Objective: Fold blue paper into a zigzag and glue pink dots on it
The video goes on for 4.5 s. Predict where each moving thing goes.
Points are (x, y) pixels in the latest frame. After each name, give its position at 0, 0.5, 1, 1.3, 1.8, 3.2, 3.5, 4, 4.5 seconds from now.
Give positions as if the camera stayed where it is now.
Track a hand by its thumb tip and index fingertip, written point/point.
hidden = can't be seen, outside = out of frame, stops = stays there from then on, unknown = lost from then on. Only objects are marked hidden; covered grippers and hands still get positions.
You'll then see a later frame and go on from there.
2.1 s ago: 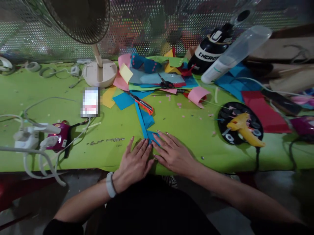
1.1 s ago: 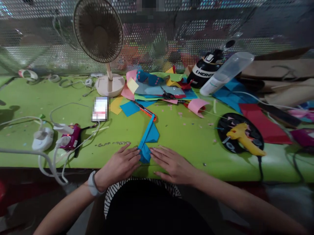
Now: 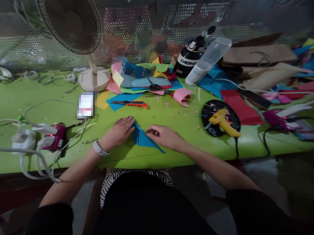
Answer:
blue paper glasses cutout: (142, 137) (140, 138) (140, 137) (139, 137) (138, 134) (136, 127) (135, 126) stops
left hand: (134, 129)/(135, 120) (138, 130)/(137, 121) (139, 129)/(138, 120) (135, 127)/(138, 117) (137, 129)/(136, 113) (134, 135)/(136, 121) (133, 144)/(139, 135) stops
right hand: (147, 135)/(147, 134) (149, 149)/(143, 137) (155, 150)/(146, 142) (152, 158)/(144, 142) (149, 144)/(144, 143) (141, 133)/(147, 138) (140, 132)/(145, 135) (139, 130)/(140, 126) (140, 130)/(140, 126)

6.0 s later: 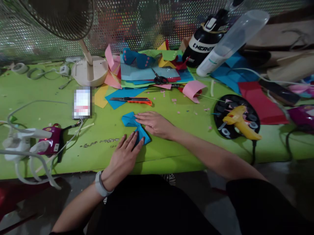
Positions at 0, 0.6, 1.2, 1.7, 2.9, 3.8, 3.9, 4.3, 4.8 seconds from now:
right hand: (144, 125)/(133, 121) (143, 139)/(149, 140) (143, 137)/(148, 136) (144, 136)/(147, 133) (145, 134)/(148, 135) (144, 134)/(150, 135) (144, 134)/(150, 135) (145, 135)/(148, 133) (144, 135)/(146, 132)

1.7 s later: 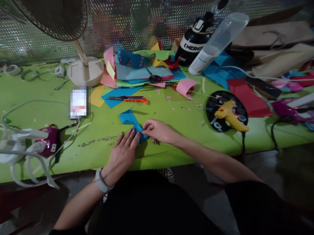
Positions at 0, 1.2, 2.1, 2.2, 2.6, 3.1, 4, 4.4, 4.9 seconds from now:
left hand: (131, 146)/(139, 134) (130, 147)/(142, 137) (130, 148)/(141, 137) (130, 148)/(141, 137) (130, 148)/(142, 137) (132, 146)/(142, 136) (133, 144)/(141, 125) (135, 145)/(144, 130) (136, 144)/(144, 130)
right hand: (141, 133)/(144, 130) (142, 131)/(145, 132) (141, 132)/(147, 132) (141, 132)/(147, 132) (142, 132)/(145, 130) (141, 132)/(143, 130) (146, 139)/(144, 132) (148, 157)/(142, 137) (151, 163)/(142, 138)

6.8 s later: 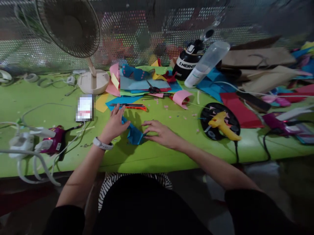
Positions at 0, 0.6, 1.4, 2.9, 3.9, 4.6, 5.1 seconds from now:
blue paper glasses cutout: (133, 133) (137, 121) (135, 117) (141, 115) (133, 112) (130, 110) (137, 108)
left hand: (130, 121)/(127, 107) (122, 117)/(122, 114) (120, 114)/(122, 108) (129, 124)/(130, 110) (122, 113)/(116, 106) (113, 114)/(113, 104) (117, 117)/(117, 109)
right hand: (145, 137)/(144, 137) (158, 118)/(154, 118) (154, 115)/(151, 117) (162, 108)/(157, 99) (148, 118)/(146, 113) (153, 115)/(148, 110) (159, 112)/(160, 99)

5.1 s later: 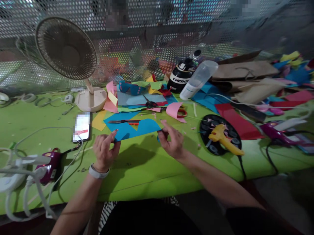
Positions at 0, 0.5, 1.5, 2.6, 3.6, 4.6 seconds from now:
blue paper glasses cutout: (137, 130) (138, 127) (128, 130) (131, 149) (129, 143) (129, 142)
left hand: (117, 139)/(117, 132) (116, 137)/(115, 128) (113, 132)/(114, 125) (132, 139)/(130, 137) (129, 138)/(129, 133) (130, 140)/(128, 130)
right hand: (160, 132)/(160, 120) (160, 131)/(160, 119) (148, 142)/(143, 137) (201, 111)/(198, 111) (159, 111)/(156, 109) (166, 122)/(164, 109)

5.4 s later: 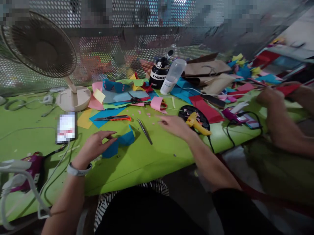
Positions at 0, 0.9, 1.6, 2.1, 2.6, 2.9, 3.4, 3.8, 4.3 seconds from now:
blue paper glasses cutout: (119, 143) (122, 143) (123, 137) (125, 139) (127, 134) stops
yellow hot glue gun: (196, 123) (197, 121) (182, 127) (183, 129) (155, 137) (127, 138) (127, 142) stops
left hand: (116, 139)/(117, 133) (101, 151)/(102, 148) (104, 145)/(105, 144) (106, 145)/(108, 142) (111, 142)/(111, 141) stops
right hand: (161, 123)/(155, 116) (196, 124)/(197, 122) (177, 129)/(185, 124) (178, 132)/(187, 130) (152, 147)/(155, 140) (132, 147)/(132, 144) (127, 150)/(132, 149) stops

